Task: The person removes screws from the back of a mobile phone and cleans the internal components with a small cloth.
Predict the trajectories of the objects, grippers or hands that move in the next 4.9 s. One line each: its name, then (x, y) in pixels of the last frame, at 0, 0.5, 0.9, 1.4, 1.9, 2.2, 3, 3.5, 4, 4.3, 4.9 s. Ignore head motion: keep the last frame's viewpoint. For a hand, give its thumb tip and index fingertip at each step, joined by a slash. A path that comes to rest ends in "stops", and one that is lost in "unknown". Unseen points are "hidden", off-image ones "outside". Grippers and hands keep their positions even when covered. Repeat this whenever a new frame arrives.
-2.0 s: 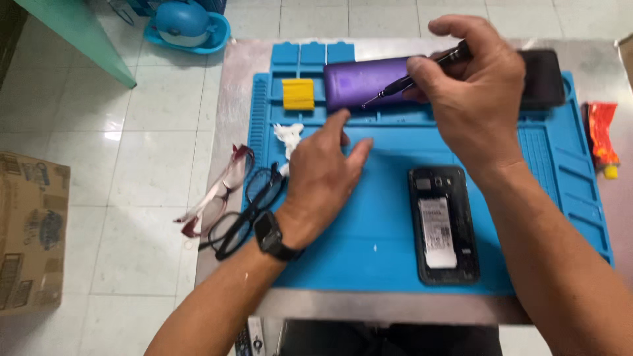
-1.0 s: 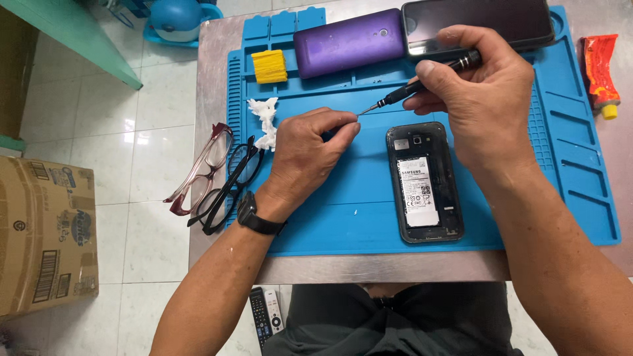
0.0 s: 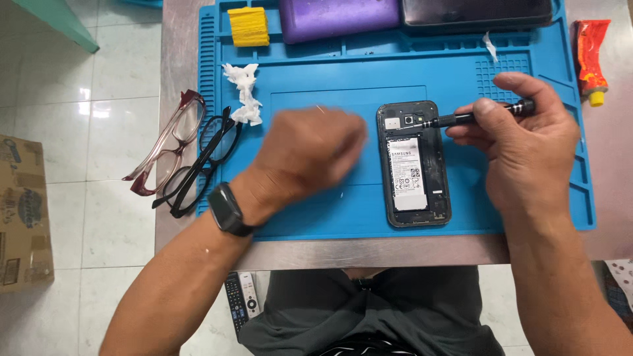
black precision screwdriver: (465, 118) (453, 119) (451, 120) (452, 120) (453, 118) (448, 120) (406, 108) (410, 102) stops
left hand: (358, 133)/(351, 138) (394, 204)/(376, 198) (395, 206)/(378, 197) (393, 206)/(386, 194) (391, 208)/(386, 194) (395, 207)/(383, 197) (393, 215)/(382, 198) (395, 219)/(380, 201) (402, 217)/(381, 221) (406, 222)/(385, 218) (408, 223)/(388, 220)
right hand: (479, 101)/(497, 81) (462, 106)/(478, 83) (461, 105)/(477, 83) (461, 101)/(476, 83) (461, 103)/(478, 86) (451, 108)/(474, 78) (392, 107)/(391, 88) (401, 104)/(375, 78) (380, 104)/(384, 59) (380, 105)/(386, 61) (396, 102)/(382, 66)

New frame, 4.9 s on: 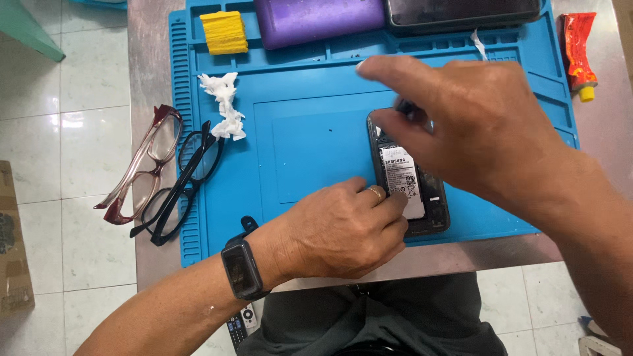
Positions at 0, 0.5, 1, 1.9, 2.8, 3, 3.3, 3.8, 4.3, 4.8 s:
black precision screwdriver: (404, 105) (406, 102) (412, 103) (378, 92) (516, 168) (498, 204) (476, 221) (473, 225) stops
tiny dark screw: (330, 130) (330, 130) (330, 130) (330, 130) (420, 165) (417, 197) (400, 212) (399, 215) stops
left hand: (407, 234)/(385, 230) (407, 232)/(383, 229) (408, 233)/(383, 230) (399, 222)/(387, 230) (352, 137)/(336, 153) (356, 140)/(347, 148) (376, 168)/(347, 159) (375, 180)/(339, 160) stops
right hand: (388, 107)/(372, 70) (384, 112)/(374, 68) (381, 109)/(384, 74) (376, 79)/(376, 42) (533, 156)/(568, 120) (507, 193)/(533, 166) (487, 213)/(516, 188) (485, 220)/(514, 194) (479, 218)/(509, 194) (480, 220)/(511, 202)

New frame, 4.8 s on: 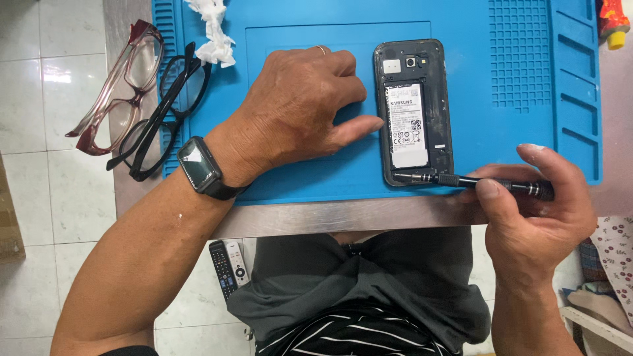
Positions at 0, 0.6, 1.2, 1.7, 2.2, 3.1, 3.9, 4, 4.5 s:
black precision screwdriver: (475, 183) (476, 182) (475, 186) (476, 183) (433, 181) (431, 170) (440, 157) (446, 153) (423, 169)
left hand: (377, 124)/(340, 107) (379, 122)/(342, 105) (378, 124)/(340, 107) (380, 126)/(341, 108) (377, 126)/(338, 110) (369, 114)/(339, 110) (346, 129)/(350, 148) (355, 136)/(355, 148) (362, 134)/(356, 147)
right hand: (486, 174)/(523, 154) (486, 175)/(526, 150) (483, 181)/(530, 155) (486, 176)/(526, 152) (430, 184)/(404, 155) (416, 170)/(405, 142) (420, 166)/(415, 116) (414, 166)/(417, 108) (425, 180)/(393, 143)

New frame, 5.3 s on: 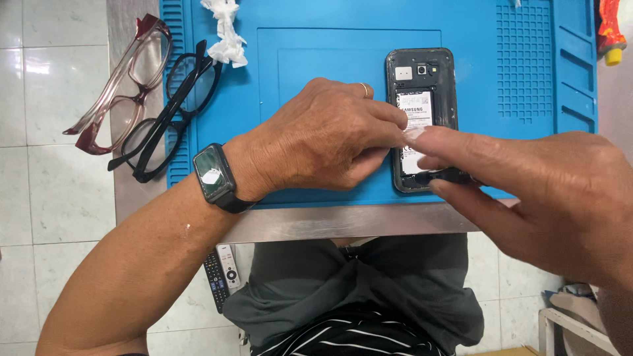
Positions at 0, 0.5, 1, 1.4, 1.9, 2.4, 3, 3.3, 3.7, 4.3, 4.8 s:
black precision screwdriver: (450, 175) (457, 165) outside outside outside outside (545, 181) (524, 184) (519, 183) stops
left hand: (373, 140)/(379, 151) (382, 148)/(369, 156) (407, 150)/(404, 144) (408, 161)/(408, 145) (411, 159)/(405, 147) (394, 168)/(400, 157) (399, 155)/(403, 153) (397, 152)/(400, 154) (395, 152)/(395, 154) (397, 155)/(396, 155) (396, 159)/(393, 155)
right hand: (449, 181)/(425, 138) (454, 172)/(444, 130) outside outside outside outside (564, 171)/(579, 154) (535, 173)/(555, 154) (530, 169)/(548, 152) (528, 170)/(548, 153) (523, 174)/(546, 154)

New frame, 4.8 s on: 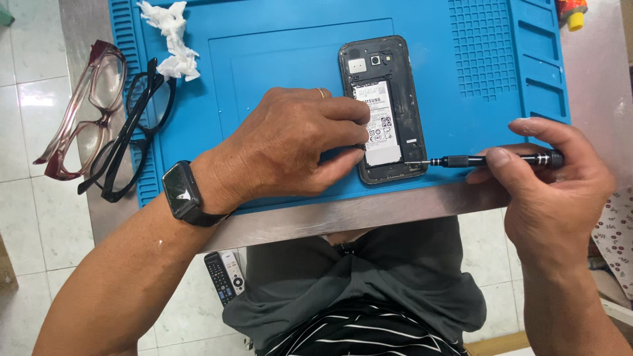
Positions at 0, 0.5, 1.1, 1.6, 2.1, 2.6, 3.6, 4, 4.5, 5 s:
black precision screwdriver: (485, 160) (486, 160) (486, 160) (493, 169) (486, 141) (516, 157) (492, 147) (512, 148) (502, 157) (499, 157)
left hand: (356, 148)/(353, 145) (359, 150)/(356, 145) (359, 152)/(361, 147) (389, 180)/(401, 166) (390, 202)/(402, 164) (388, 179)/(395, 167) (375, 149)/(386, 132) stops
right hand: (492, 148)/(513, 126) (495, 147)/(514, 127) (493, 148)/(516, 125) (476, 167)/(521, 131) (457, 134)/(479, 84) (499, 151)/(554, 92) (475, 135)/(516, 90) (507, 134)/(564, 85) (509, 149)/(550, 105) (506, 150)/(544, 107)

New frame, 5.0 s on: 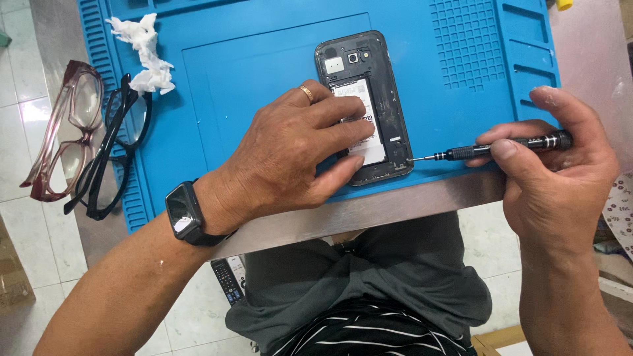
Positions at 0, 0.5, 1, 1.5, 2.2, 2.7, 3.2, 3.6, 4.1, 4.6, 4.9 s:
black precision screwdriver: (490, 149) (487, 150) (487, 151) (500, 159) (567, 209) (504, 158) (492, 160) (489, 159) stops
left hand: (359, 154)/(368, 133) (359, 154)/(370, 132) (372, 177)/(395, 145) (383, 191)/(406, 161) (391, 170)/(410, 155) (384, 177)/(399, 143) stops
right hand: (496, 141)/(533, 94) (494, 139)/(531, 97) (494, 139)/(529, 96) (509, 144)/(551, 107) (540, 194)/(554, 174) (519, 142)/(550, 123) (503, 144)/(535, 125) (497, 143)/(529, 121) (503, 137)/(531, 121) stops

